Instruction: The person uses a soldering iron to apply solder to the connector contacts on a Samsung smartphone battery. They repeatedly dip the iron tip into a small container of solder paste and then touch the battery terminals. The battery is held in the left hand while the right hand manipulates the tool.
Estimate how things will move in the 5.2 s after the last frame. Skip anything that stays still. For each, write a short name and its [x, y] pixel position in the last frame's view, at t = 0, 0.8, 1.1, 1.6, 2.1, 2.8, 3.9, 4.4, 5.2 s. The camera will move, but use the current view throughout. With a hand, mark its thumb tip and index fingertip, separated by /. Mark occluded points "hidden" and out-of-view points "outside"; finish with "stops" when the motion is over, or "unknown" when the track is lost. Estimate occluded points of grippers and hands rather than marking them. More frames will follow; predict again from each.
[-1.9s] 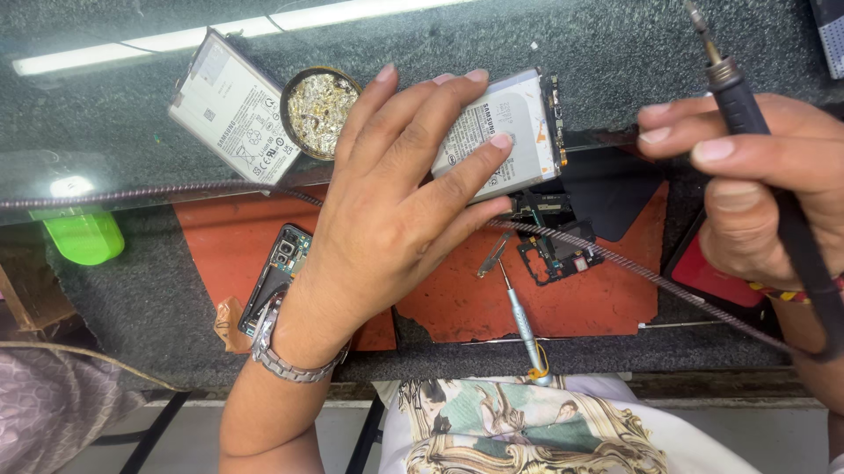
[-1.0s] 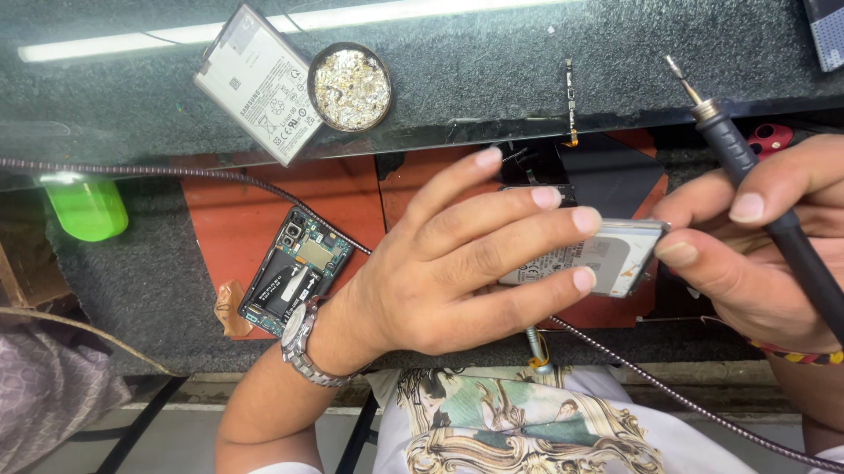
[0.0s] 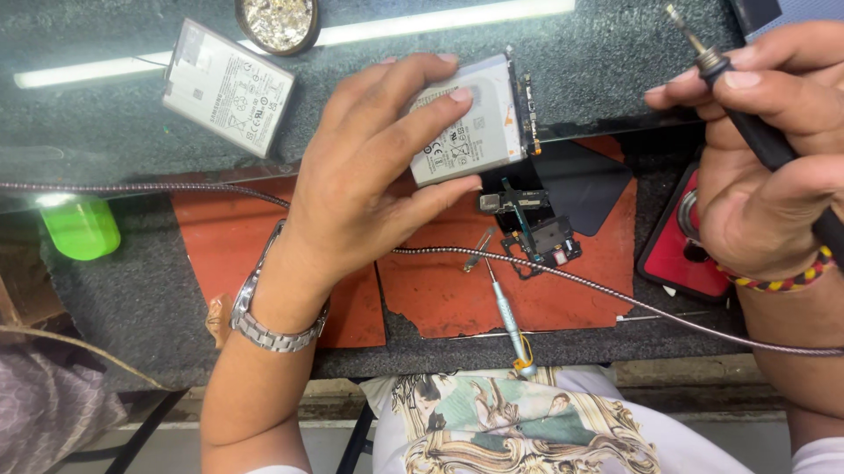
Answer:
Samsung battery with orange-stained end: [462, 121] [474, 129] [473, 127] [477, 128] [508, 191] [542, 226] [537, 228] [454, 141] [473, 130]
black soldering iron: [778, 158] [694, 207] [683, 222] [675, 212] [715, 212] [718, 231] [717, 250] [783, 102] [713, 197]
left hand: [472, 188]/[465, 93] [482, 195]/[480, 97] [484, 196]/[482, 90] [486, 202]/[482, 94] [503, 254]/[506, 199] [506, 257]/[540, 258] [499, 258]/[514, 258] [467, 202]/[466, 140] [481, 197]/[482, 140]
right hand: [821, 186]/[730, 88] [616, 190]/[650, 171] [602, 206]/[631, 189] [605, 189]/[639, 160] [623, 204]/[667, 171] [616, 212]/[699, 190] [614, 238]/[684, 216] [797, 201]/[720, 136] [638, 175]/[672, 160]

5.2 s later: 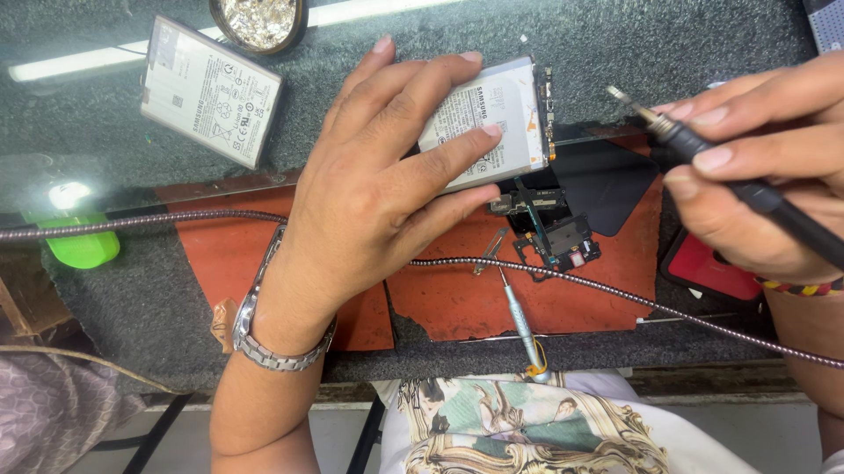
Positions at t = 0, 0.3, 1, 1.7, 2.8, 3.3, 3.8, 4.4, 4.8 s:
black soldering iron: [752, 195] [727, 203] [706, 222] [692, 218] [661, 212] [666, 212] [717, 223] [693, 253] [734, 201]
right hand: [666, 168]/[706, 154] [648, 185]/[690, 168] [630, 198]/[668, 186] [612, 195]/[653, 169] [589, 201]/[601, 180] [583, 205]/[606, 179] [642, 186]/[662, 165] [618, 223]/[645, 213] [663, 185]/[697, 166]

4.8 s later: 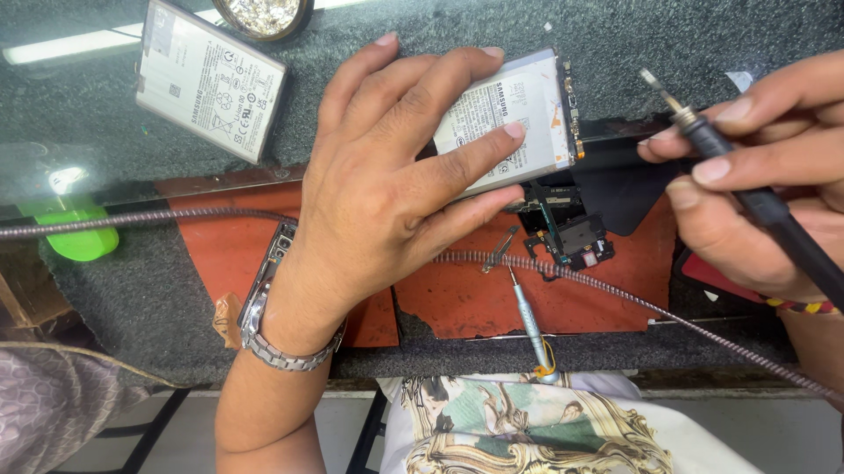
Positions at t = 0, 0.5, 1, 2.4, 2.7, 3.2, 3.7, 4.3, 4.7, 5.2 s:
black soldering iron: [758, 201] [720, 237] [715, 230] [685, 243] [684, 240] [698, 240] [718, 237] [724, 228] [719, 227] [730, 226]
right hand: [682, 183]/[720, 164] [638, 205]/[702, 178] [642, 195]/[704, 176] [616, 206]/[658, 195] [617, 203]/[660, 193] [628, 210]/[667, 190] [636, 200]/[686, 183] [643, 197]/[691, 175] [638, 194]/[688, 178] [650, 193]/[697, 178]

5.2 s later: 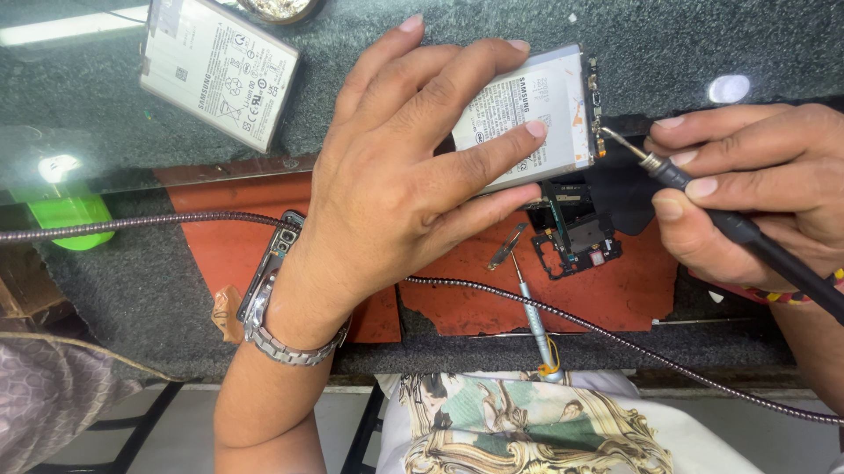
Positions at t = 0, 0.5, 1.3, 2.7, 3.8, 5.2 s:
black soldering iron: [738, 228] [734, 236] [724, 213] [716, 209] [713, 247] [719, 241]
right hand: [658, 194]/[707, 179] [655, 198]/[693, 185] [626, 179]/[668, 184] [624, 171]/[672, 175] [639, 224]/[659, 213] [642, 220]/[663, 209]

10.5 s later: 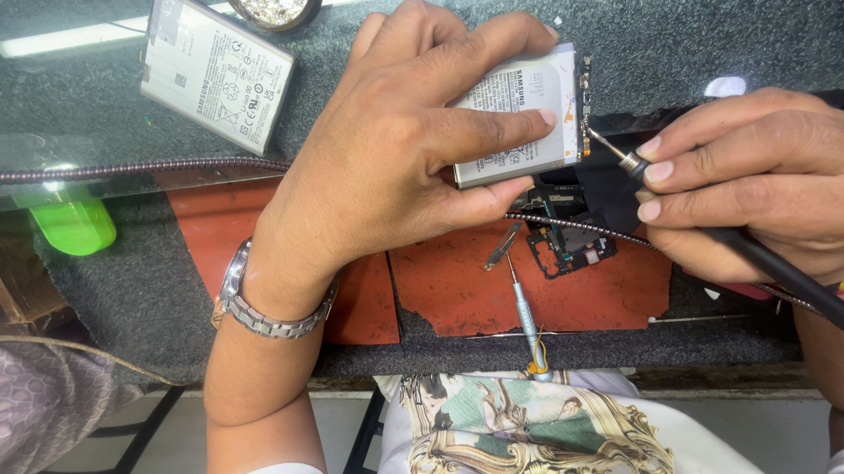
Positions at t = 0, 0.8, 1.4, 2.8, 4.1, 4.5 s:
black soldering iron: [723, 234] [723, 232] [724, 227] [695, 192] [687, 194] [686, 195]
right hand: [643, 218]/[655, 209] [639, 211]/[656, 203] [639, 211]/[660, 204] [624, 149]/[662, 107] [638, 145]/[658, 118] [632, 140]/[659, 127]

